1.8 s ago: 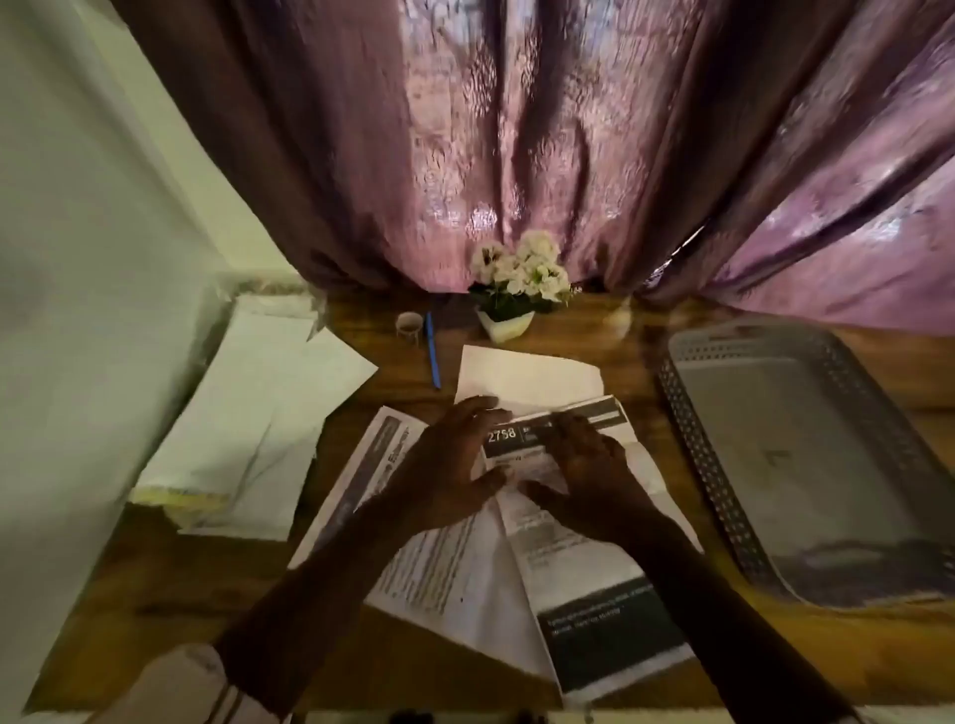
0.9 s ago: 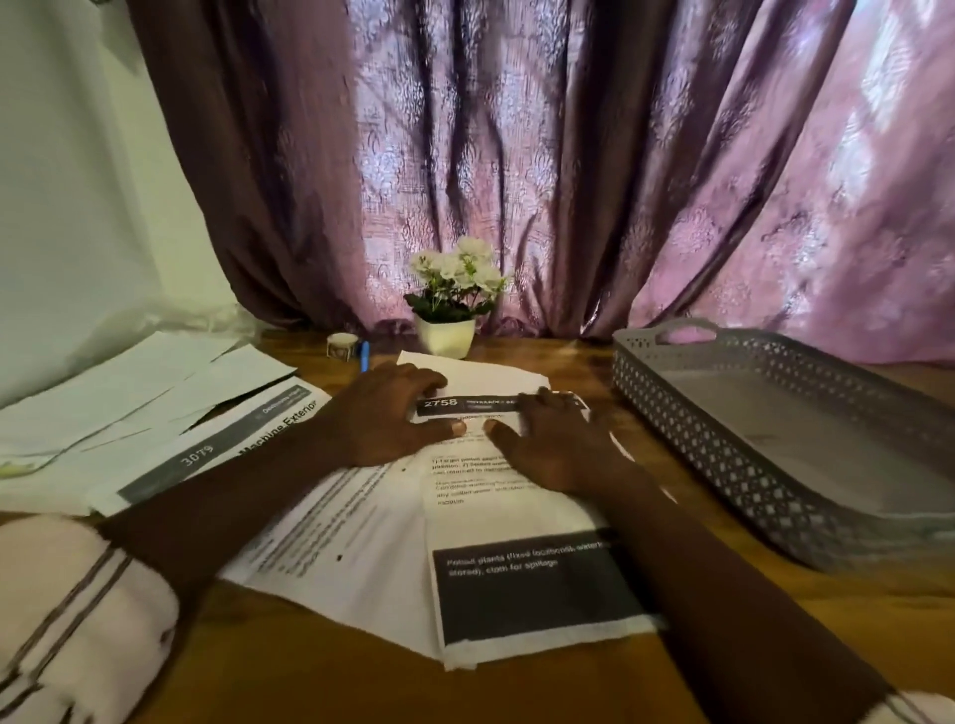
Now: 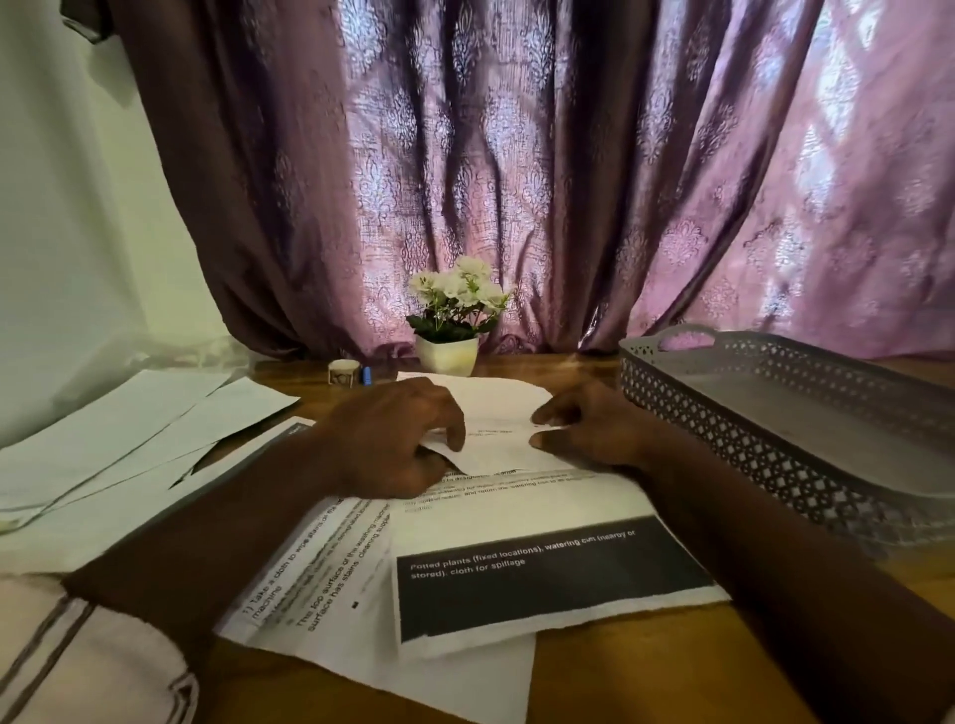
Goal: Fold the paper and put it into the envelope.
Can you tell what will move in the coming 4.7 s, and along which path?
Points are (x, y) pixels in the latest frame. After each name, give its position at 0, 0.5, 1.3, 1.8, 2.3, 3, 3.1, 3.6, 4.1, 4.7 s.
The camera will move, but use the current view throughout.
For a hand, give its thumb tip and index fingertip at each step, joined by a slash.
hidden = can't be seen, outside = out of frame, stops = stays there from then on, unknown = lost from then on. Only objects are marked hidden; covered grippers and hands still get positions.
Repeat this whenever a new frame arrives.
printed sheet 2758 with a wide black band: (530, 515) (497, 502) (466, 490) (449, 470) (478, 477) (410, 469) stops
white envelope with a yellow flap strip: (97, 433) (97, 433) (97, 433) (97, 433) (97, 433) (97, 433) (97, 433) (74, 446) (103, 429) (436, 331)
left hand: (452, 464)/(457, 443) (470, 409)/(448, 403) (472, 462)/(452, 445) (438, 420)/(452, 401) (485, 471)/(469, 422) (298, 376)/(264, 376) (262, 391)/(222, 378) (175, 427)/(162, 393) (208, 396)/(183, 388) (434, 370)/(410, 335)
right hand: (532, 444)/(535, 424) (537, 388)/(535, 384) (514, 450)/(521, 430) (514, 384)/(504, 408) (497, 456)/(486, 423) (396, 442)/(415, 426) (389, 440)/(408, 427) (391, 439)/(402, 424) (395, 441)/(403, 425) (489, 334)/(496, 324)

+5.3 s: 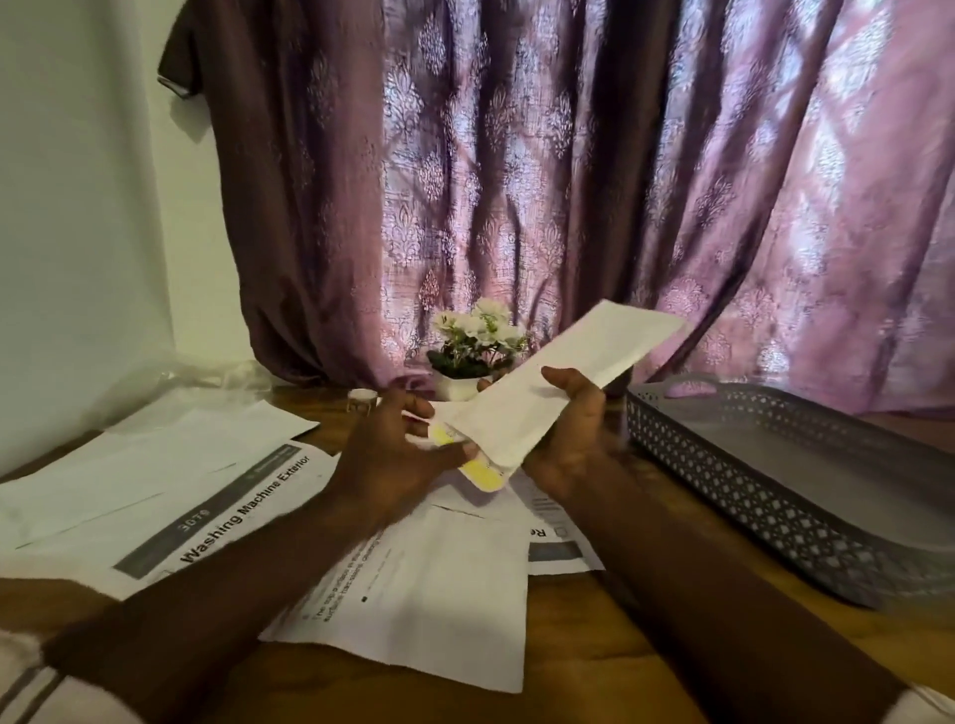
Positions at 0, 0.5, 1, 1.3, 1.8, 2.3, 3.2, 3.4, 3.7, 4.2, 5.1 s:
printed sheet 2758 with a wide black band: (466, 496) (466, 496) (466, 496) (466, 496) (466, 496) (466, 496) (466, 496) (466, 496) (440, 490) (433, 467) (387, 497)
white envelope with a yellow flap strip: (552, 385) (580, 402) (551, 405) (548, 409) (537, 409) (518, 394) (538, 409) (571, 395) (560, 420) (577, 412) (540, 432)
left hand: (471, 436)/(436, 412) (502, 460)/(501, 384) (455, 415)/(463, 411) (465, 431)/(490, 415) (476, 471)/(495, 438) (524, 540)/(515, 439) (540, 504)/(530, 459) (486, 423)/(486, 430) (444, 477)/(445, 436) (434, 434)/(413, 440) (413, 470)/(386, 478)
right hand: (540, 373)/(516, 373) (539, 412)/(510, 400) (532, 416)/(494, 410) (540, 411)/(506, 406) (539, 412)/(506, 406) (524, 379)/(488, 383) (542, 368)/(518, 382) (571, 376)/(560, 369) (569, 420)/(560, 402) (571, 421)/(568, 408) (475, 480)/(486, 454)

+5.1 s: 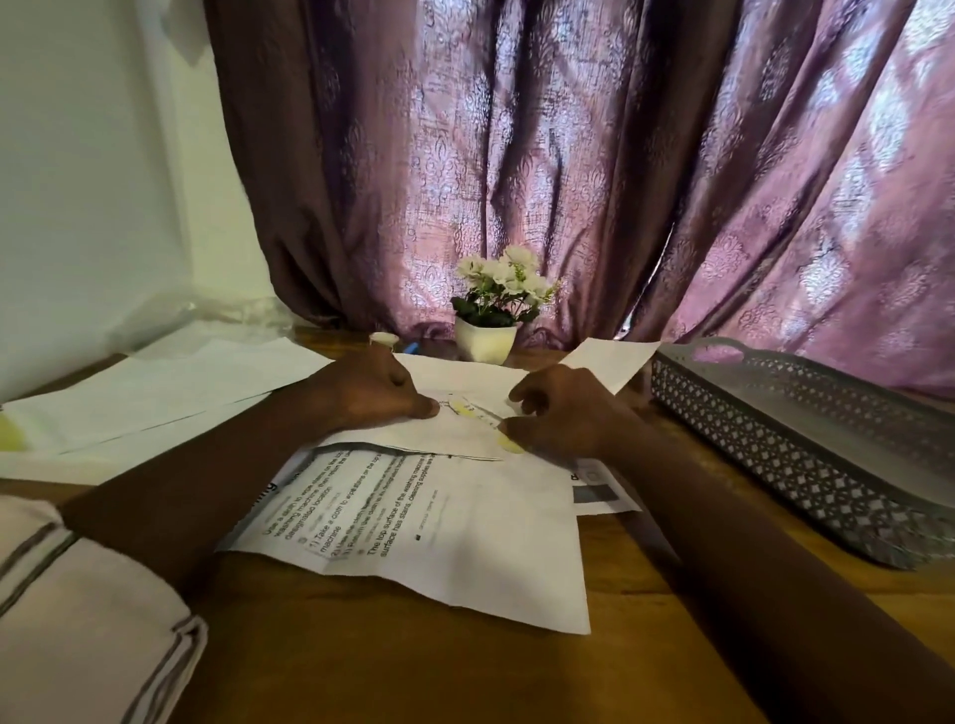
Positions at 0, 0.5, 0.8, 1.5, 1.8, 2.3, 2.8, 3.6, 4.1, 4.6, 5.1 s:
printed sheet 2758 with a wide black band: (425, 427) (406, 415) (389, 429) (414, 414) (428, 410) hidden hidden hidden hidden hidden hidden
white envelope with a yellow flap strip: (567, 382) (550, 395) (560, 407) (554, 404) (547, 406) (511, 435) (512, 434) (527, 433) (519, 438) (511, 361) (482, 420)
left hand: (440, 410)/(412, 417) (438, 378)/(403, 389) (425, 405)/(398, 405) (391, 394)/(397, 381) (425, 397)/(412, 372) (415, 408)/(411, 374) (421, 422)/(407, 388) (398, 421)/(410, 402) (447, 448)/(427, 418) (430, 337)/(411, 329) (430, 390)/(393, 403)
right hand: (500, 424)/(511, 401) (472, 404)/(461, 377) (471, 409)/(467, 398) (468, 394)/(458, 382) (442, 391)/(434, 351) (469, 364)/(466, 369) (470, 414)/(461, 418) (426, 431)/(432, 411) (462, 419)/(484, 404) (515, 345)/(530, 303) (453, 428)/(447, 394)

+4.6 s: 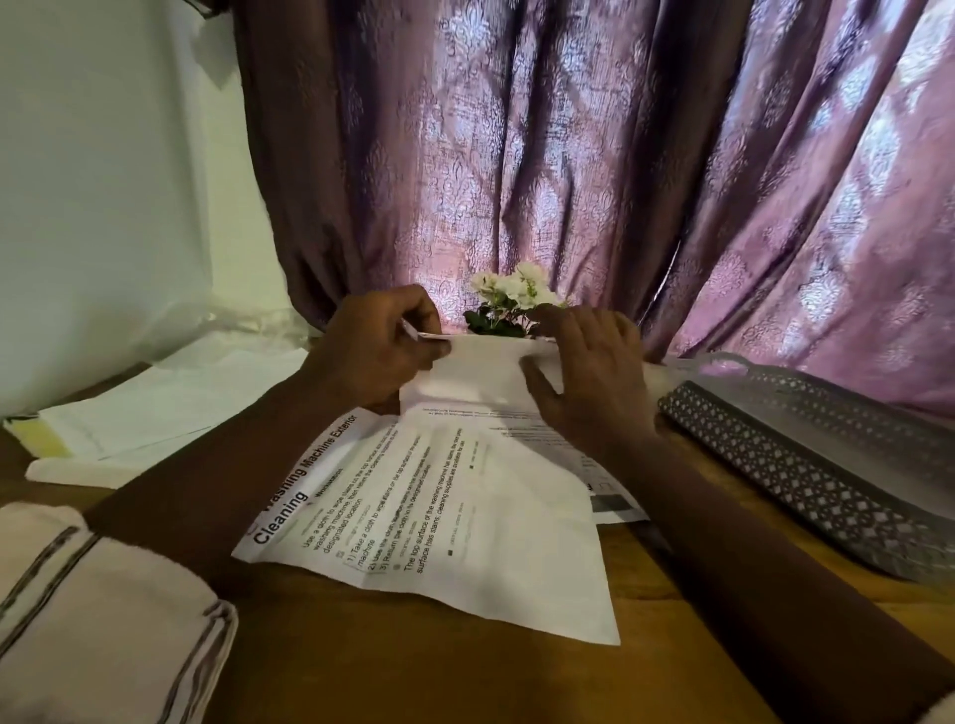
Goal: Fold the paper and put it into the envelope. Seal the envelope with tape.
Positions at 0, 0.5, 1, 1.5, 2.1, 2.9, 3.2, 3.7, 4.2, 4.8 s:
white envelope with a yellow flap strip: (530, 373) (501, 429) (513, 434) (504, 432) stops
small roll of tape: (400, 352) (400, 352) (400, 352) (406, 351) (483, 345) (491, 392) (449, 368) (384, 356) (374, 362) (374, 362)
short piece of tape: hidden hidden hidden hidden hidden (513, 395) (517, 404) (501, 408) (526, 405) (583, 404)
left hand: (449, 349)/(431, 341) (448, 400)/(411, 412) (457, 428)/(456, 397) (397, 355)/(400, 346) (476, 361)/(465, 364) (496, 406)/(475, 405) (462, 375)/(426, 390) (389, 353)/(365, 355) (534, 373)/(514, 373) (532, 421)/(516, 420)
right hand: (530, 358)/(544, 317) (469, 437)/(462, 404) (531, 416)/(565, 400) (493, 423)/(495, 410) (514, 381)/(510, 366) (524, 401)/(525, 392) (526, 402)/(522, 393) (519, 399)/(504, 396) (543, 399)/(531, 391) (583, 412)/(587, 401)

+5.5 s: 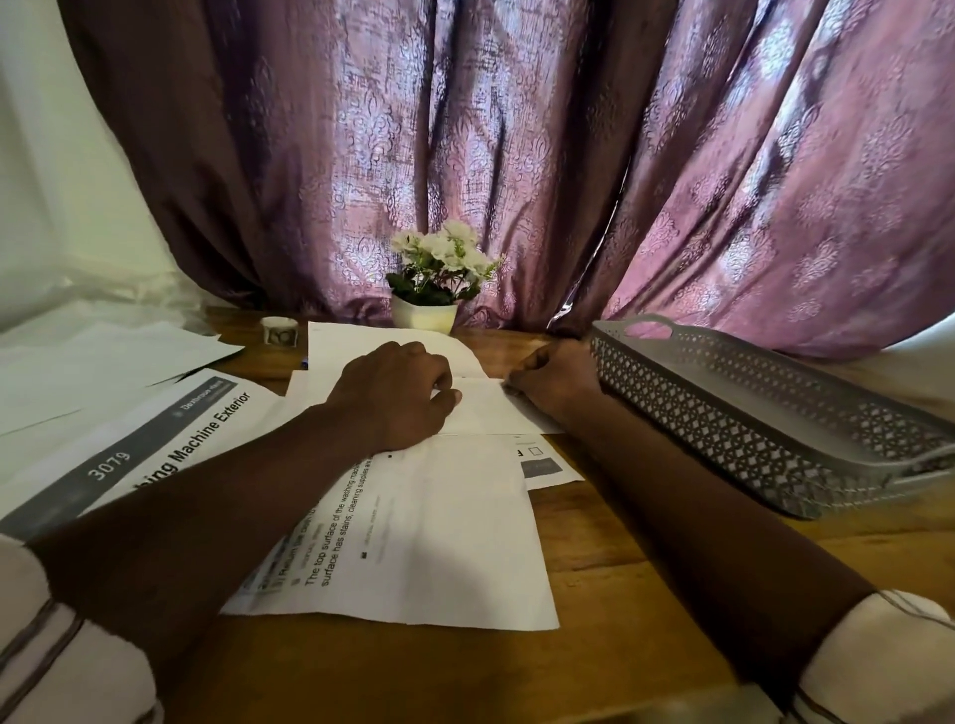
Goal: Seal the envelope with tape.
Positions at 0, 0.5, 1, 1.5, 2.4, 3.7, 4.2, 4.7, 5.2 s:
white envelope with a yellow flap strip: (430, 405) (430, 405) (430, 405) (430, 405) (430, 405) (430, 405) (430, 405) (455, 405) (688, 310)
short piece of tape: hidden hidden hidden hidden (509, 388) hidden (513, 387) (539, 381) hidden
left hand: (460, 386)/(447, 386) (460, 387)/(448, 385) (458, 389)/(446, 387) (458, 389)/(445, 388) (457, 389)/(445, 388) (458, 393)/(446, 390) (473, 398)/(442, 364) (483, 405)/(473, 348) (550, 444)/(553, 399)
right hand: (510, 381)/(516, 388) (510, 382)/(518, 385) (508, 380)/(518, 385) (507, 386)/(511, 385) (525, 389)/(507, 386) (499, 403)/(506, 382) (522, 382)/(536, 349) (537, 383)/(536, 369) (828, 332)/(804, 309)

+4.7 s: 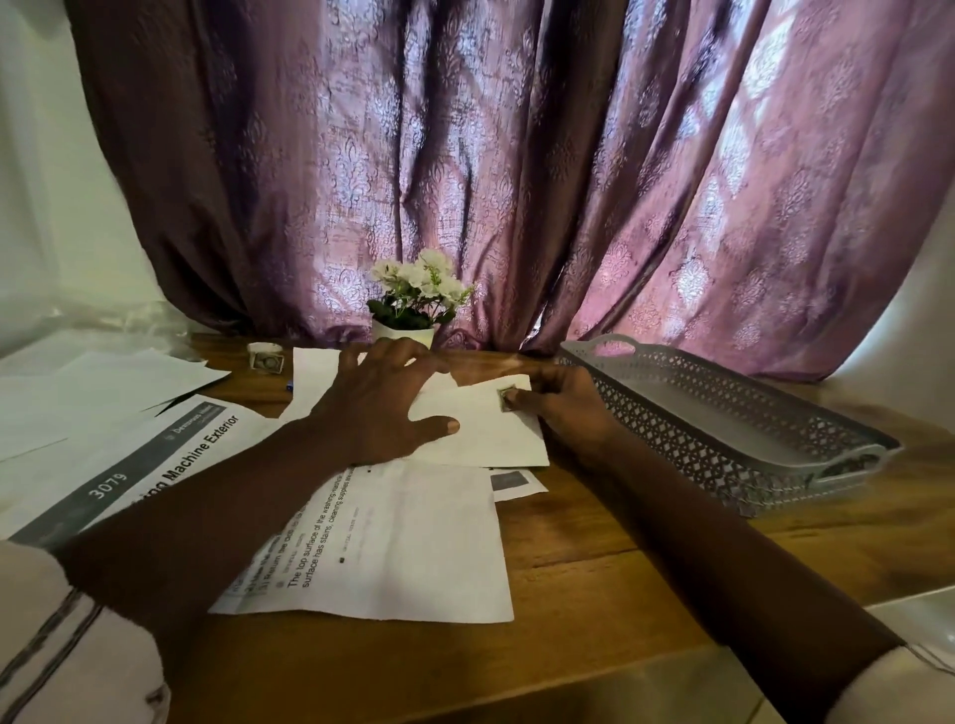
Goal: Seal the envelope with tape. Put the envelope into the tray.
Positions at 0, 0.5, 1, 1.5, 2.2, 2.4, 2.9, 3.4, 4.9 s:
white envelope with a yellow flap strip: (430, 422) (634, 333) (695, 411) (670, 406) stops
printed sheet 3079, Washing Machine Exterior Cleaning: (321, 508) (321, 508) (321, 508) (321, 508) (382, 432) (392, 416) (383, 417) (397, 429) (409, 419)
left hand: (456, 422)/(447, 369) (515, 455)/(518, 414) (512, 464)/(497, 443) (471, 404)/(462, 399) (346, 367)/(316, 355) (335, 377)/(311, 353) (363, 359)/(382, 344) (395, 344)/(409, 336) (412, 424)/(415, 364)
right hand: (507, 400)/(505, 387) (756, 350)/(735, 330) (756, 428)/(760, 420) (520, 398)/(514, 379) (455, 378)/(456, 364) (458, 378)/(462, 355) (496, 317)/(449, 373) (452, 376)/(443, 377) (448, 397)/(446, 371)

